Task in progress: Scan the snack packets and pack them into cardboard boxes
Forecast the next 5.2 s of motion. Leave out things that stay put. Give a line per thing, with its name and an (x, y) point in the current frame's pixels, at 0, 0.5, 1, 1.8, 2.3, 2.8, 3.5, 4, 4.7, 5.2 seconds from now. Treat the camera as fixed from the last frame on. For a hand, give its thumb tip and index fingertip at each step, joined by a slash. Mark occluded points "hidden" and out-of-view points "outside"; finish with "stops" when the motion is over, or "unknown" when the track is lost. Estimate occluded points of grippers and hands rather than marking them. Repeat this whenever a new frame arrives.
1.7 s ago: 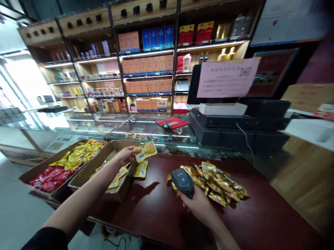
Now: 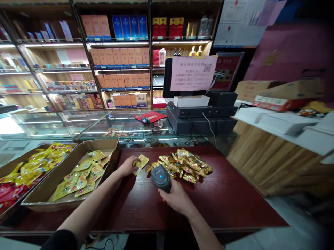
black handheld barcode scanner: (161, 178) (157, 179) (157, 178) (160, 176) (157, 169) (170, 167) (188, 165) (177, 165) (162, 166) (160, 166)
flat yellow snack packet: (140, 164) (141, 164) (150, 153) (148, 153) (98, 155) stops
gold foil snack packet: hidden hidden hidden hidden hidden hidden (171, 160) (151, 160) (153, 155) (152, 154)
left hand: (138, 169)/(141, 161) (141, 166)/(142, 160) (150, 155)/(147, 151) (146, 155)/(143, 150) (93, 149)/(91, 147) (132, 154)/(131, 151) (173, 163)/(173, 157) (155, 164)/(149, 156) (156, 160)/(152, 158) (155, 160)/(150, 158)
right hand: (160, 190)/(158, 181) (157, 192)/(155, 183) (155, 190)/(154, 182) (158, 187)/(158, 178) (153, 178)/(154, 174) unknown

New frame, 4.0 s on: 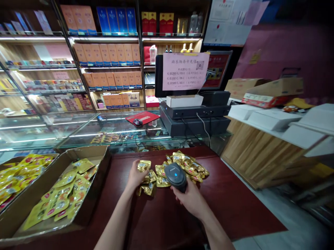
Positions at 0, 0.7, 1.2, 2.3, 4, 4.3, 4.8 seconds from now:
black handheld barcode scanner: (172, 174) (155, 176) (152, 177) (149, 176) (169, 184) (164, 186) (166, 184)
gold foil snack packet: (144, 167) (145, 164) (144, 162) (82, 162) hidden hidden hidden
left hand: (148, 171)/(142, 162) (149, 169)/(145, 166) (147, 169)/(142, 166) (88, 163)/(82, 161) (148, 176)/(147, 172) (151, 178)/(151, 172) (151, 177)/(150, 171)

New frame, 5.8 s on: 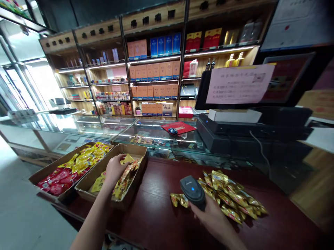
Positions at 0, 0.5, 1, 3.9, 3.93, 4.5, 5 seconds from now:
black handheld barcode scanner: (193, 191) (204, 195) (210, 205) (197, 191) (199, 192) (236, 211) (230, 211)
left hand: (129, 161)/(126, 156) (170, 179)/(169, 170) (183, 209)/(180, 198) (153, 166)/(151, 161) (157, 168)/(155, 162) (203, 186)/(200, 181) (195, 192)/(194, 183)
right hand: (189, 201)/(188, 192) (202, 206)/(199, 194) (209, 218)/(205, 205) (195, 202)/(192, 190) (197, 203)/(195, 191) (235, 224)/(231, 211) (229, 225)/(224, 212)

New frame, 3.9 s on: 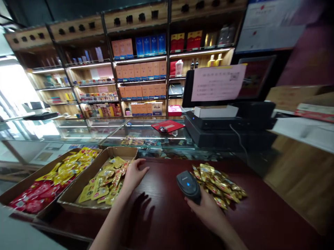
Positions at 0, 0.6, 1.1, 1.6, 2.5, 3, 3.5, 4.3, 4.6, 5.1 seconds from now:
black handheld barcode scanner: (188, 186) (222, 199) (216, 199) (195, 196) (196, 192) (179, 185) (185, 186) (212, 202) (209, 205) (205, 210)
gold foil snack packet: hidden (191, 179) (188, 178) (185, 180) (159, 171) (115, 165) hidden hidden hidden hidden
gold foil snack packet: hidden (184, 193) (184, 193) (184, 193) (184, 193) (184, 193) (184, 193) (183, 188) (185, 186) (186, 185)
left hand: (148, 168)/(146, 162) (193, 180)/(190, 175) (186, 186)/(185, 178) (187, 191)/(185, 184) (163, 174)/(159, 169) (115, 165)/(111, 162) (140, 166)/(138, 162) (185, 189)/(181, 181) (191, 186)/(188, 184) (192, 184)/(188, 181)
right hand: (188, 196)/(185, 185) (221, 211)/(217, 199) (216, 212)/(211, 201) (197, 211)/(191, 199) (194, 203)/(191, 192) (177, 196)/(175, 188) (183, 196)/(181, 188) (214, 216)/(209, 205) (210, 219)/(205, 206) (208, 226)/(201, 213)

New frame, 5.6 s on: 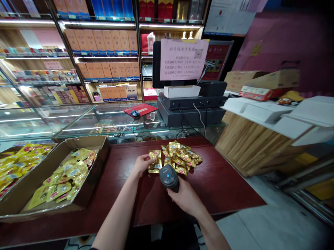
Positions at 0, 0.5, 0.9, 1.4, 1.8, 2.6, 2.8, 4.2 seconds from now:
black handheld barcode scanner: (169, 177) (154, 169) (139, 169) (155, 168) (185, 169) (188, 163) (184, 160) (158, 158)
gold foil snack packet: (155, 161) (102, 152) (70, 158) hidden hidden hidden hidden hidden
gold foil snack packet: hidden hidden hidden hidden (166, 151) (177, 147) (175, 147) (98, 149)
left hand: (159, 158)/(156, 158) (104, 149)/(103, 149) (65, 163)/(63, 160) (115, 151)/(114, 147) (160, 149)/(159, 147) (176, 153)/(173, 149) (176, 154)/(174, 151) (104, 152)/(98, 149)
right hand: (169, 188)/(166, 179) (153, 179)/(151, 175) (137, 180)/(135, 174) (155, 178)/(152, 170) (184, 179)/(181, 171) (186, 172)/(186, 168) (183, 170)/(182, 166) (155, 169)/(157, 166)

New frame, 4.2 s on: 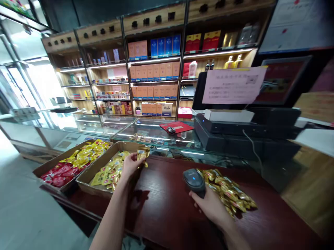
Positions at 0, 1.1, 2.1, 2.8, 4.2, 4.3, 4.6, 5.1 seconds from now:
black handheld barcode scanner: (195, 181) hidden (232, 197) (215, 190) (203, 185) (199, 184) (174, 178) (180, 179)
gold foil snack packet: hidden (206, 178) (200, 175) (205, 175) (170, 161) (161, 158) (120, 157) hidden
left hand: (147, 159)/(141, 155) (190, 170)/(186, 165) (200, 179)/(195, 173) (204, 185)/(199, 178) (170, 165)/(165, 160) (161, 162)/(156, 157) (125, 160)/(119, 157) (149, 164)/(146, 160)

